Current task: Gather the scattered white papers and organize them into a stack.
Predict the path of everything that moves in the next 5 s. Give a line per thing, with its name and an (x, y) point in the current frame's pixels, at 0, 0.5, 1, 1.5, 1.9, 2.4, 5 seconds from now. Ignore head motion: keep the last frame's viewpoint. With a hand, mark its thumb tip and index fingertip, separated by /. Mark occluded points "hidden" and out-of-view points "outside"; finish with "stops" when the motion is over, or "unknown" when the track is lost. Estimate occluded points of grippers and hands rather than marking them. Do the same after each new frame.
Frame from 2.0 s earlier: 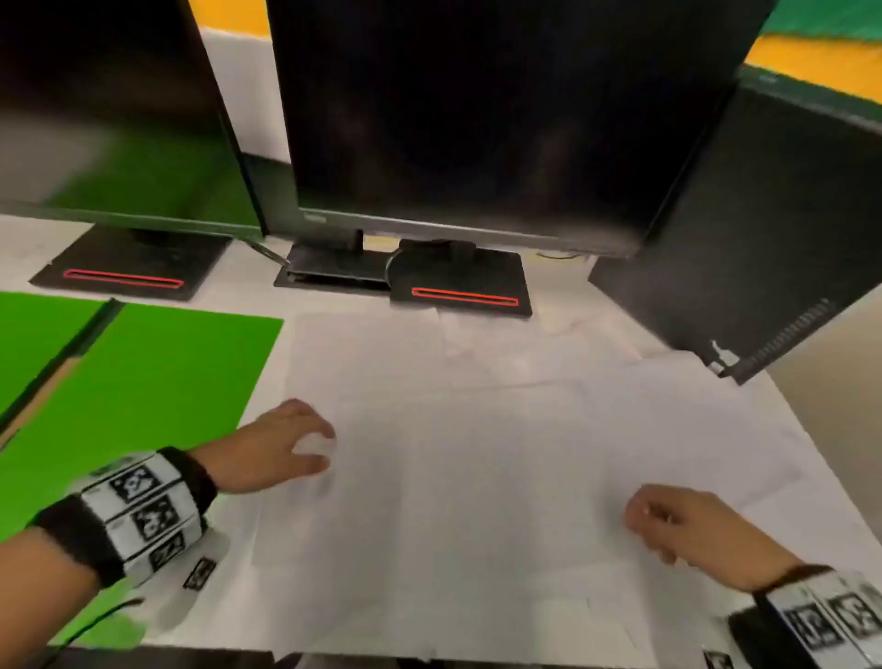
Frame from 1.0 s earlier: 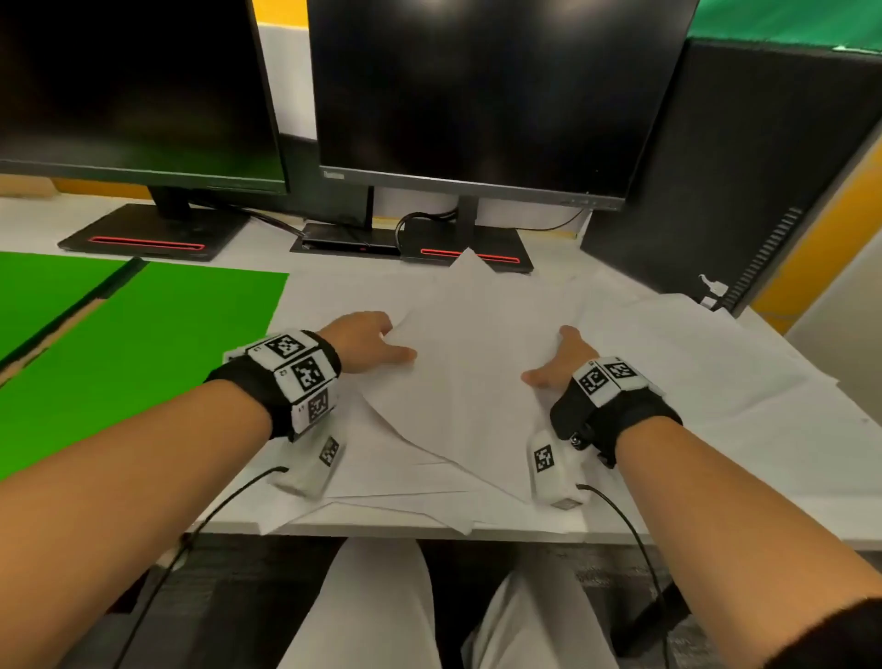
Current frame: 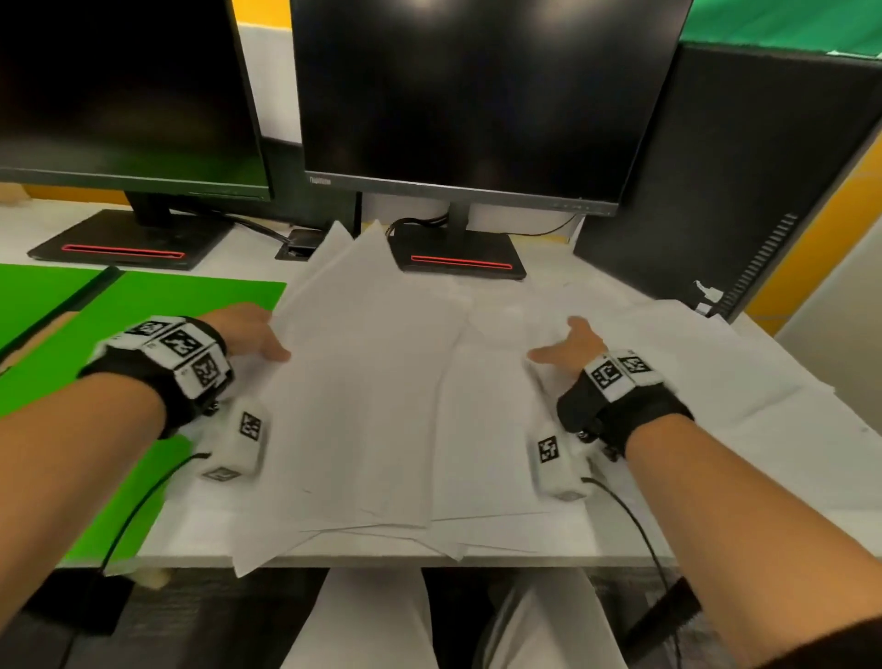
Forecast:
stack of white papers: (393, 400) (393, 409) (451, 374) (441, 362) (429, 382) (452, 363) (392, 402)
left hand: (289, 366)/(272, 343) (276, 353)/(271, 346) (390, 356)/(388, 342) (362, 335)/(361, 317) (359, 365)/(351, 362) (388, 339)/(361, 317) (308, 388)/(296, 370)
right hand: (525, 352)/(567, 320) (529, 369)/(560, 332) (569, 308)/(557, 307) (564, 364)/(558, 348) (534, 377)/(534, 370) (505, 342)/(514, 328) (520, 367)/(529, 377)

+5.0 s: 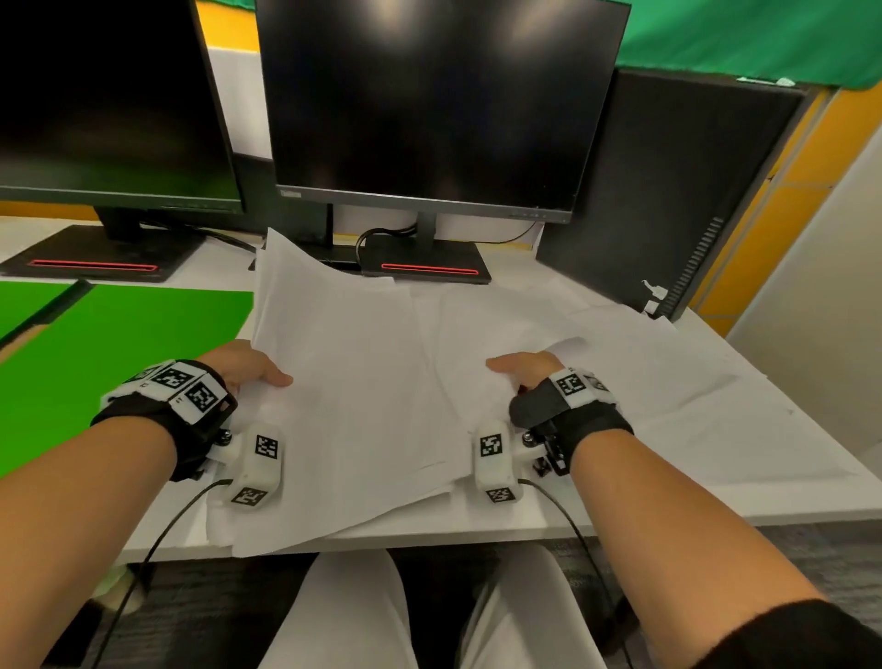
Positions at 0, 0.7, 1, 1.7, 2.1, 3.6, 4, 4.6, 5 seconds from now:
stack of white papers: (365, 400) (349, 397) (369, 406) (390, 392) (361, 368) (404, 388) (404, 389) (408, 387) (402, 392)
left hand: (283, 390)/(271, 374) (261, 393)/(252, 378) (294, 387)/(284, 373) (323, 360)/(318, 368) (308, 373)/(315, 355) (334, 390)/(329, 374) stops
right hand: (484, 362)/(494, 372) (573, 337)/(600, 324) (571, 276)/(582, 265) (474, 356)/(489, 358) (526, 334)/(546, 319) unknown

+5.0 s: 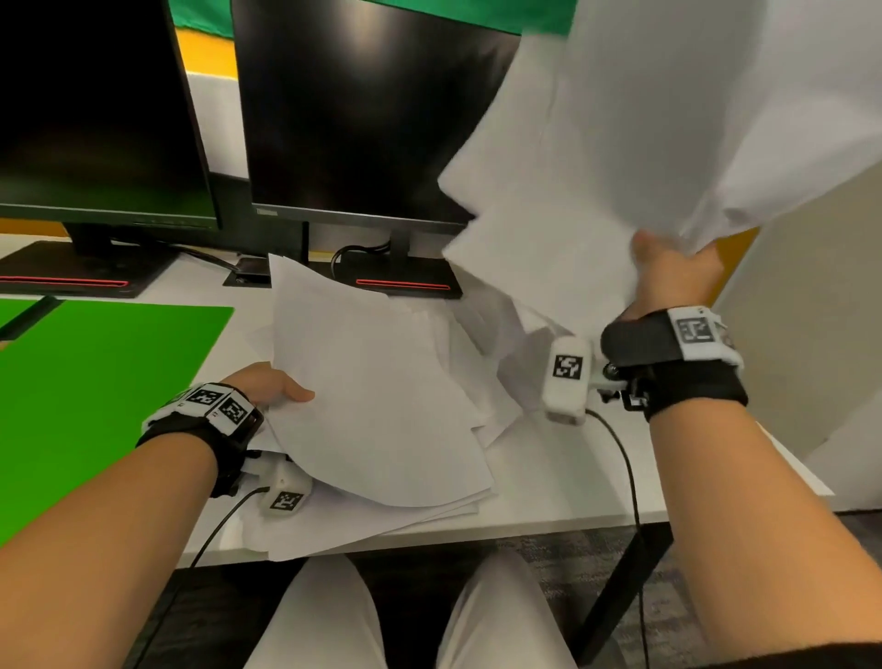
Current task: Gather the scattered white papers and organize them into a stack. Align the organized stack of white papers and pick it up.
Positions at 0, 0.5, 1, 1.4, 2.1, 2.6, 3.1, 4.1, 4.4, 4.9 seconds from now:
stack of white papers: (375, 400) (412, 389) (404, 397) (392, 391) (390, 328) (388, 308) (388, 314) (382, 305) (383, 291) (384, 210)
left hand: (309, 404)/(303, 392) (324, 359)/(300, 375) (316, 400)/(303, 392) (317, 402)/(324, 379) (326, 356)/(334, 340) (314, 324)/(322, 315) (294, 331)/(302, 318) (279, 318)/(281, 299) (283, 296)/(301, 276) (314, 243)/(308, 201)
right hand: (639, 238)/(661, 211) (497, 377)/(511, 383) (506, 383)/(525, 390) (473, 389)/(482, 378) (482, 324)/(477, 333) (504, 322)/(500, 338) (479, 294)/(487, 265) (460, 304)/(467, 307) (455, 313)/(482, 267) (454, 252)/(468, 224)

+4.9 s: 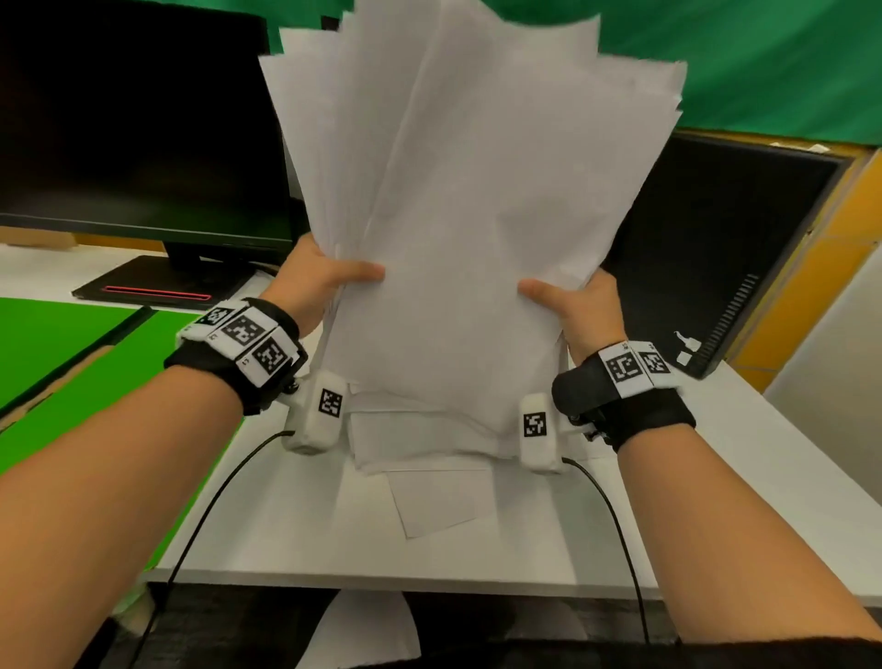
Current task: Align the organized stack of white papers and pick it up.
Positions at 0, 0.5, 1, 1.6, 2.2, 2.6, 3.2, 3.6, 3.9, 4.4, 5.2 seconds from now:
stack of white papers: (455, 241) (445, 251) (388, 281) (380, 423) (384, 435) (428, 387) (419, 357) (471, 213) (470, 254) (472, 256) (468, 271)
left hand: (385, 272)/(381, 231) (412, 225)/(393, 189) (328, 307)/(331, 285) (309, 407)/(273, 389) (318, 426)/(294, 417) (327, 352)/(341, 380) (342, 386)/(350, 356) (404, 276)/(393, 229) (413, 261)/(405, 224) (427, 225)/(398, 173) (422, 196)/(384, 141)
right hand: (523, 285)/(539, 257) (500, 215)/(549, 171) (541, 283)/(549, 291) (512, 438)/(544, 431) (630, 363)/(647, 332) (509, 393)/(512, 363) (498, 369)/(512, 369) (537, 256)/(548, 228) (530, 238)/(545, 212) (558, 169)/(639, 117) (580, 135)/(616, 91)

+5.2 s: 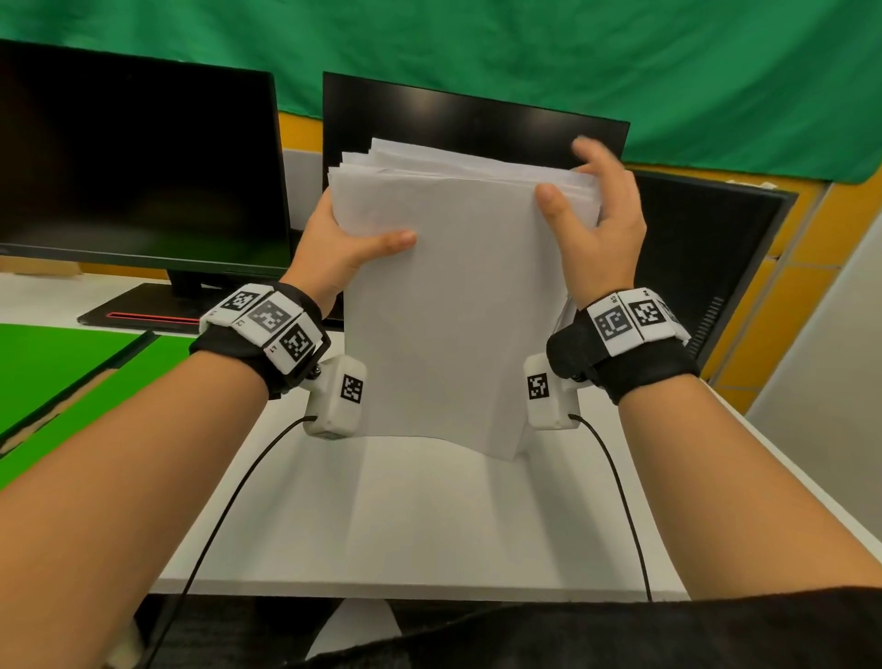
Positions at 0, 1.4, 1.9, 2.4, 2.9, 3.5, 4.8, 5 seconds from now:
stack of white papers: (455, 297) (451, 309) (455, 302) (459, 311) (463, 307) (459, 310) (443, 348) (441, 360)
left hand: (412, 232)/(379, 183) (398, 186)/(384, 145) (403, 281)/(389, 260) (374, 122)/(387, 158) (401, 141)/(381, 159) (374, 112)/(389, 143) (345, 328)/(348, 293) (352, 338)/(349, 307)
right hand: (547, 181)/(577, 145) (566, 189)/(555, 173) (516, 287)/(524, 277) (569, 181)/(564, 190) (574, 158)/(576, 212) (554, 177)/(556, 193) (550, 335)/(567, 314) (551, 345)/(563, 324)

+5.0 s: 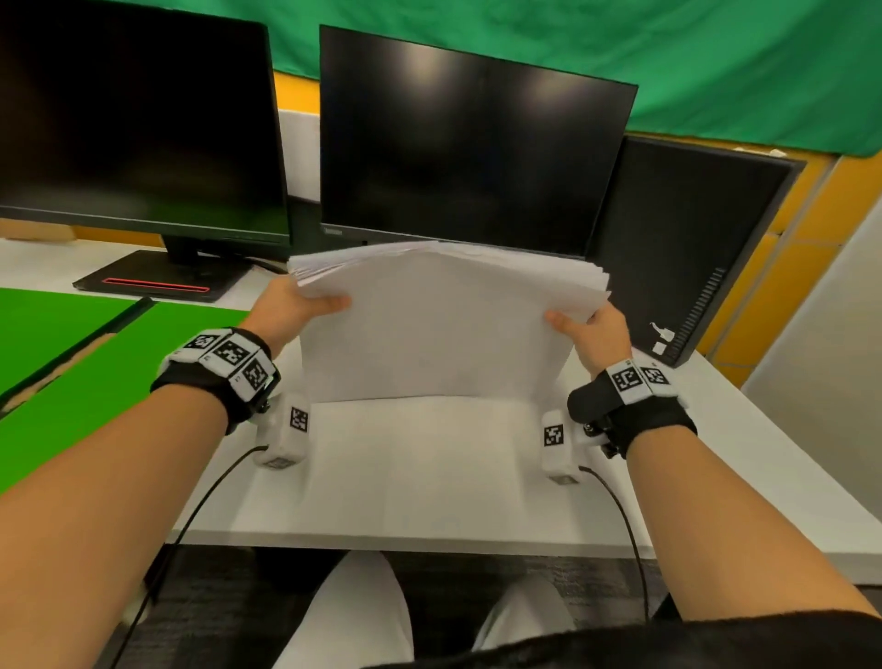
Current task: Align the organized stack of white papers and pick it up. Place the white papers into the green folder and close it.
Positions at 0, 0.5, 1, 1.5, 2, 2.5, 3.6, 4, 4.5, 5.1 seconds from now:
stack of white papers: (441, 326) (449, 279) (463, 251) (478, 259) (456, 281) (457, 328) (437, 264) (441, 281) (445, 255) (352, 305)
open green folder: (83, 366) (83, 366) (83, 366) (83, 366) (83, 366) (83, 366) (83, 366) (83, 366) (66, 426) (184, 444)
left hand: (352, 301)/(348, 271) (426, 234)/(422, 213) (401, 242)/(386, 212) (409, 237)/(314, 156) (363, 251)/(370, 236) (378, 323)/(368, 288) (386, 294)/(372, 267) (363, 336)/(353, 310) (284, 402)/(266, 400) (101, 436)/outside
right hand: (551, 311)/(564, 291) (505, 182)/(505, 171) (519, 251)/(533, 231) (531, 272)/(547, 249) (577, 275)/(655, 219) (547, 343)/(559, 323) (493, 286)/(506, 265) (476, 340)/(485, 327) (477, 309)/(491, 296) (387, 326)/(396, 311)

